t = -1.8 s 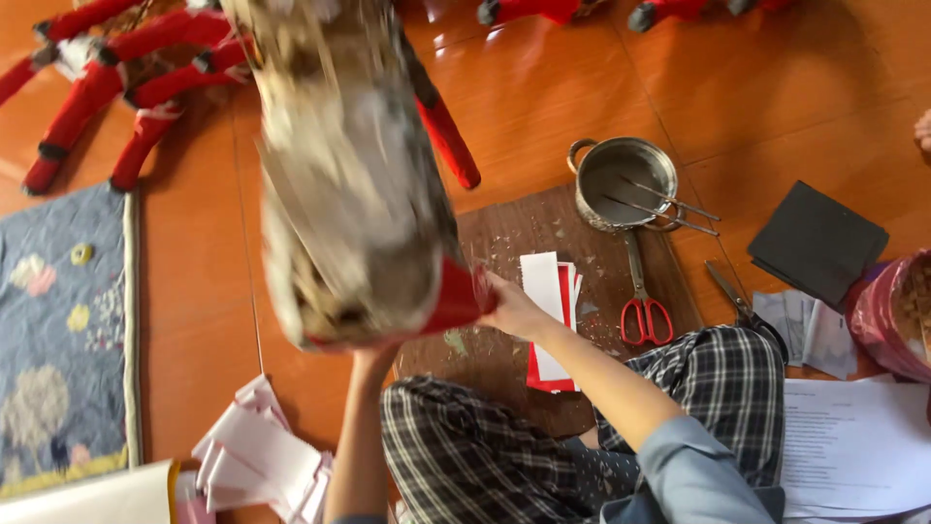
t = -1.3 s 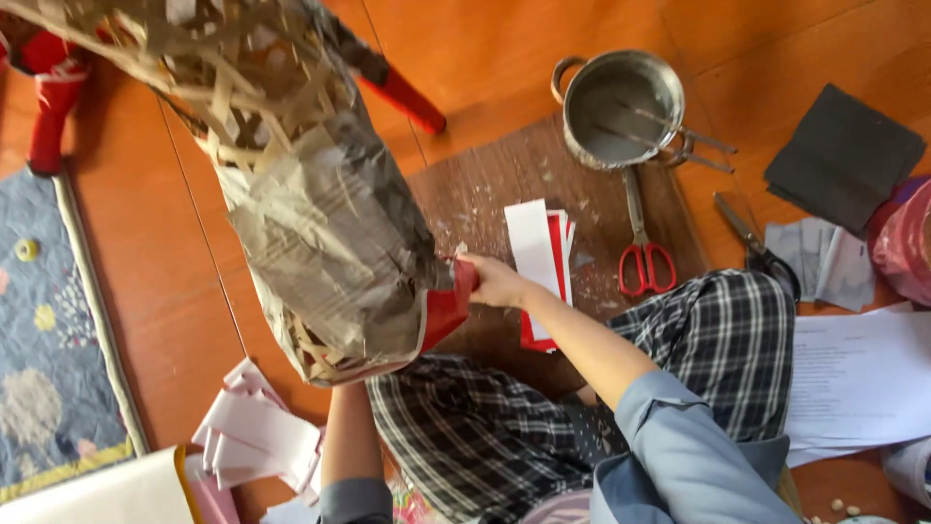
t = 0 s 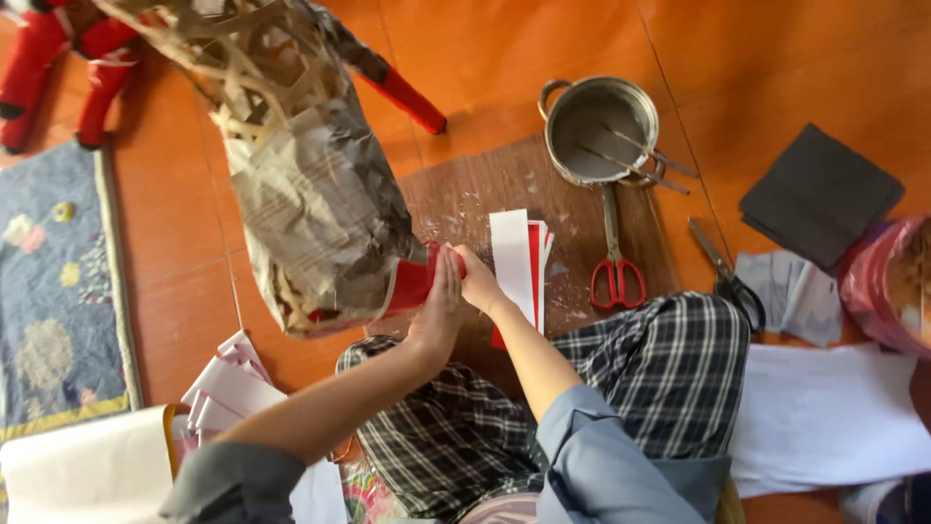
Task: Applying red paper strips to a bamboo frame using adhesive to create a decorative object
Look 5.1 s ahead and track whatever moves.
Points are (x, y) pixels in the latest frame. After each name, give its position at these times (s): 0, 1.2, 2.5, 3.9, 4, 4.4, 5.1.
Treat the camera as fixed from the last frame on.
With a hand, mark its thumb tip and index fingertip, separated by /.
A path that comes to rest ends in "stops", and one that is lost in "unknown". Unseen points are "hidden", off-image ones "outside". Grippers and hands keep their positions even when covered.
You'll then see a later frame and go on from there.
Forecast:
stack of red and white paper strips: (519, 274) (519, 274) (517, 287) (537, 292) stops
red paper strip with white back: hidden hidden hidden hidden hidden (533, 280) (490, 273)
thin glue stick: (634, 169) (634, 169) (634, 169) (634, 169) (634, 169) (607, 162) (551, 186)
left hand: (438, 308)/(456, 270) (348, 327)/(331, 324) (396, 316)/(392, 317) (518, 321)/(510, 304) (514, 320)/(508, 304) (500, 306)/(499, 301) (488, 303)/(485, 295)
right hand: (441, 270)/(445, 258) (420, 287)/(450, 227) (513, 345)/(514, 324) (558, 212)/(550, 193) (552, 212)/(549, 188) (622, 174)/(619, 161) (572, 233)/(563, 225)

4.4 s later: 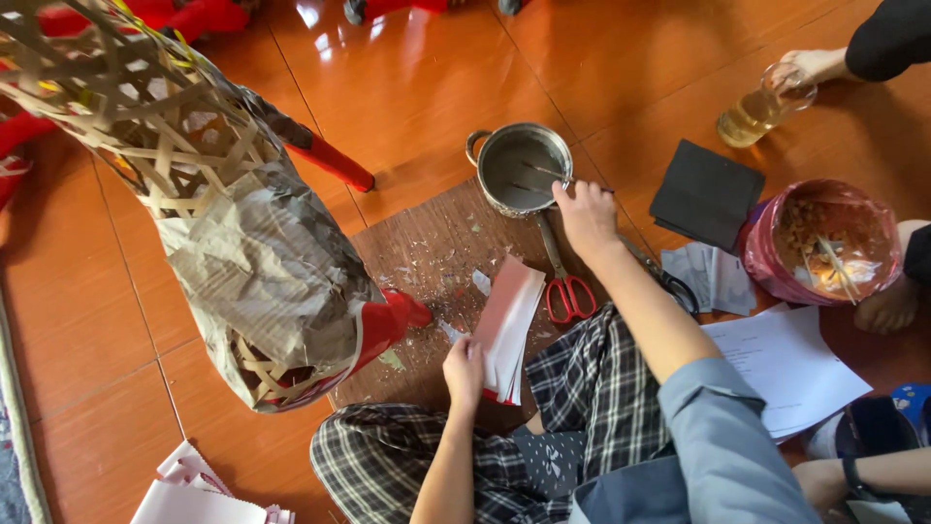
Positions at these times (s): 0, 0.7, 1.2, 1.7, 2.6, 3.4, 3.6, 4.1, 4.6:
red paper strip with white back: (502, 313) (459, 315) (466, 315) (466, 306) (470, 323) (473, 322) (474, 324) (473, 325) (465, 336)
thin glue stick: (545, 192) (504, 220) (466, 286) (502, 387) (460, 296) (493, 293) (481, 304) (514, 228) (530, 220)
left hand: (476, 346)/(473, 341) (464, 345)/(458, 338) (479, 354)/(477, 343) (480, 347)/(481, 342) (482, 366)/(481, 364) (487, 365)/(485, 360) (488, 364)/(486, 360) (485, 364)/(484, 357) (472, 376)/(474, 369)
right hand: (562, 199)/(557, 189) (532, 259)/(521, 254) (500, 318)/(486, 305) (545, 428)/(524, 407) (497, 334)/(483, 316) (520, 331)/(506, 318) (519, 336)/(499, 321) (542, 280)/(535, 260) (485, 398)/(479, 393)

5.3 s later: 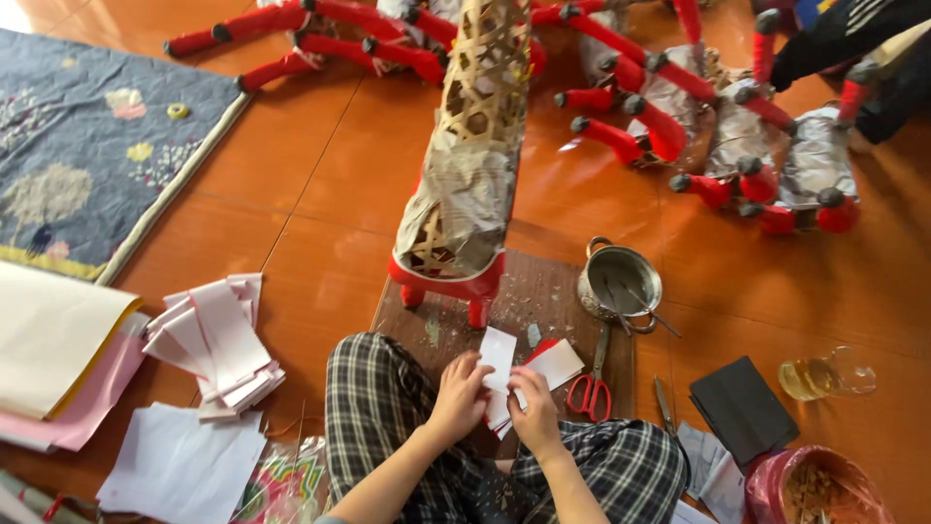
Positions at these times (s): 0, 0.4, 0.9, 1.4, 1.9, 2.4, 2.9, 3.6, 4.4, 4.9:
stack of red and white paper strips: (547, 373) (547, 373) (547, 373) (547, 373) (547, 373) (547, 373) (547, 373) (526, 386) stops
red paper strip with white back: (496, 373) (453, 338) (434, 282) (428, 283) (434, 280) (446, 268) (442, 272) hidden hidden hidden
red paper strip with white back: hidden hidden hidden hidden hidden hidden hidden hidden (536, 385) (506, 344)
thin glue stick: (614, 303) (614, 303) (614, 303) (614, 303) (614, 303) (614, 303) (614, 303) (614, 303) (626, 287) (602, 292)
left hand: (484, 391)/(489, 370) (409, 332)/(408, 325) (370, 243)/(380, 248) (368, 240)/(376, 248) (388, 229)/(399, 220) (379, 235)/(388, 218) (388, 240)/(402, 220) (460, 355)/(457, 352) (496, 400)/(494, 397) (480, 367)/(478, 366)
right hand: (510, 391)/(509, 377) (501, 354)/(500, 354) (506, 266)/(498, 269) (501, 261)/(490, 264) (494, 247)/(486, 228) (523, 236)/(518, 214) (499, 228)/(506, 204) (519, 385)/(528, 370) (619, 309)/(619, 299) (591, 330)/(597, 320)

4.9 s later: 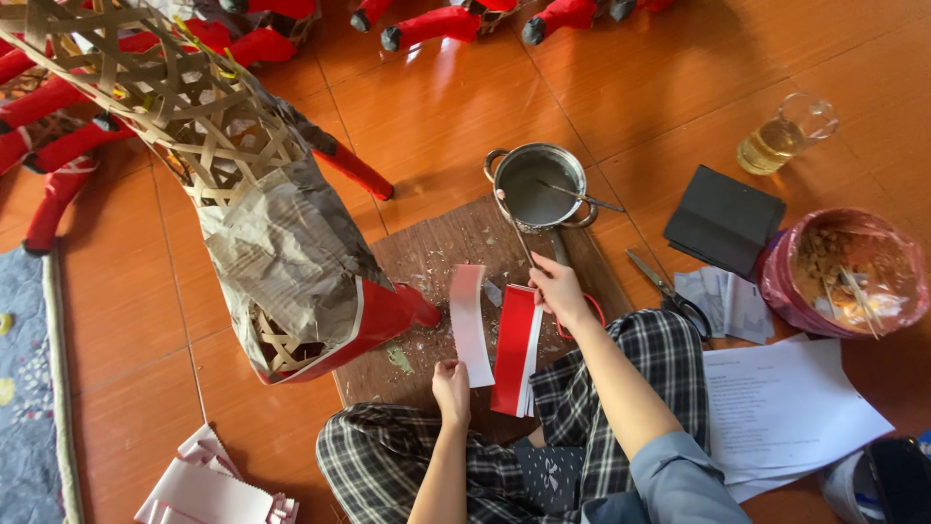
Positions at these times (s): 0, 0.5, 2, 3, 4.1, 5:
red paper strip with white back: (470, 325) (464, 321) (478, 331) (475, 337) (460, 347) (459, 348)
thin glue stick: (516, 233) (477, 275) (491, 335) (502, 319) (560, 221) (560, 221)
left hand: (460, 366)/(458, 364) (473, 351)/(466, 359) (486, 372)/(487, 366) (484, 382)/(485, 379) (463, 385)/(462, 384) (460, 387)/(461, 379)
right hand: (533, 272)/(533, 254) (517, 298)/(507, 291) (529, 378)/(514, 355) (514, 344)/(502, 328) (511, 390)/(496, 390) (522, 374)/(522, 351)

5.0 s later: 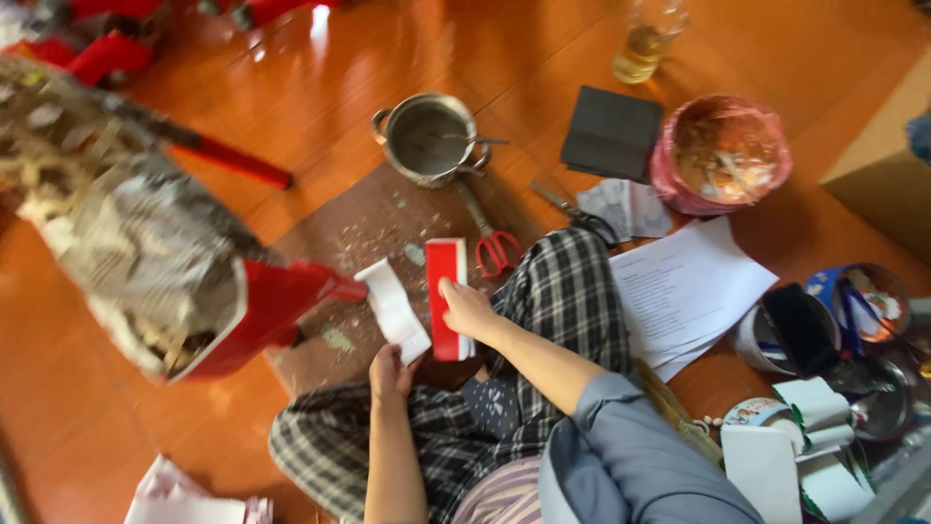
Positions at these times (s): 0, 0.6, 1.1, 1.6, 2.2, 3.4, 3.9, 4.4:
red paper strip with white back: (393, 309) (399, 307) (384, 381) (399, 395) (284, 396) (210, 332) (203, 345) (192, 346)
left hand: (401, 344)/(403, 337) (405, 341)/(406, 330) (380, 386)/(392, 369) (360, 417)/(341, 383) (219, 461)/(215, 455) (119, 354)/(152, 352) (108, 358)/(105, 329) (112, 402)/(107, 354)
right hand: (450, 313)/(445, 292) (671, 160)/(678, 126) (399, 381)/(395, 386) (397, 378)/(379, 377) (357, 349)/(349, 348) (231, 245)/(249, 262) (185, 270)/(193, 226) (240, 304)/(205, 254)

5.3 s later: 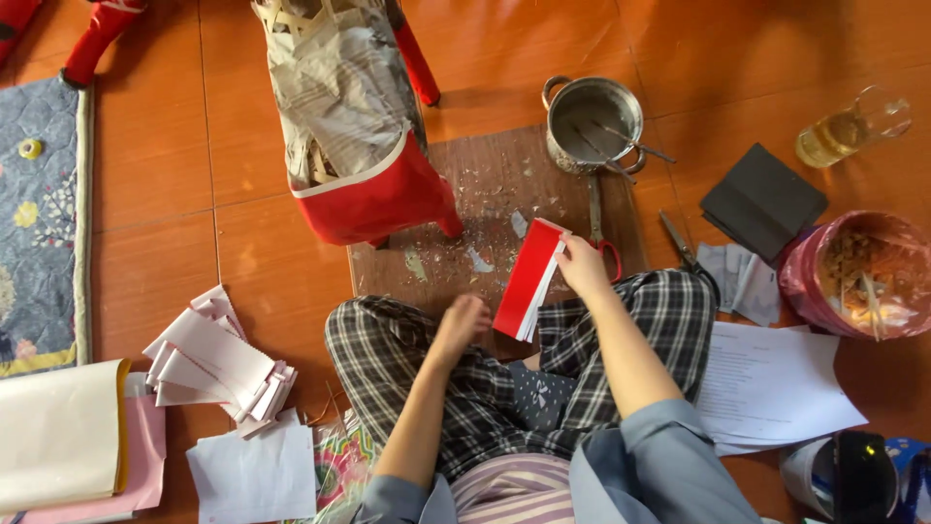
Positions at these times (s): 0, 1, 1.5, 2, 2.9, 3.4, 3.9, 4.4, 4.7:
stack of red and white paper strips: (531, 279) (538, 206) (515, 270) (530, 278) (546, 282) (540, 288) stops
red paper strip with white back: hidden hidden hidden hidden hidden (544, 273) (510, 251) (498, 247) (501, 252)
thin glue stick: (605, 154) (605, 154) (605, 154) (605, 154) (605, 154) (601, 143) (569, 160) (541, 201) (508, 225)
left hand: (474, 296)/(484, 300) (497, 297)/(503, 304) (503, 309)/(503, 301) (504, 306)/(501, 281) (509, 294)/(514, 286) (505, 296)/(510, 289) (492, 279)/(492, 281) (497, 277)/(495, 272) (503, 285)/(501, 281)
right hand: (554, 256)/(559, 236) (560, 236)/(566, 233) (518, 327)/(501, 312) (525, 280)/(520, 288) (544, 259)/(537, 244) (621, 177)/(616, 155) (578, 204)/(567, 200) (562, 241)/(552, 232) (538, 264)/(527, 245)

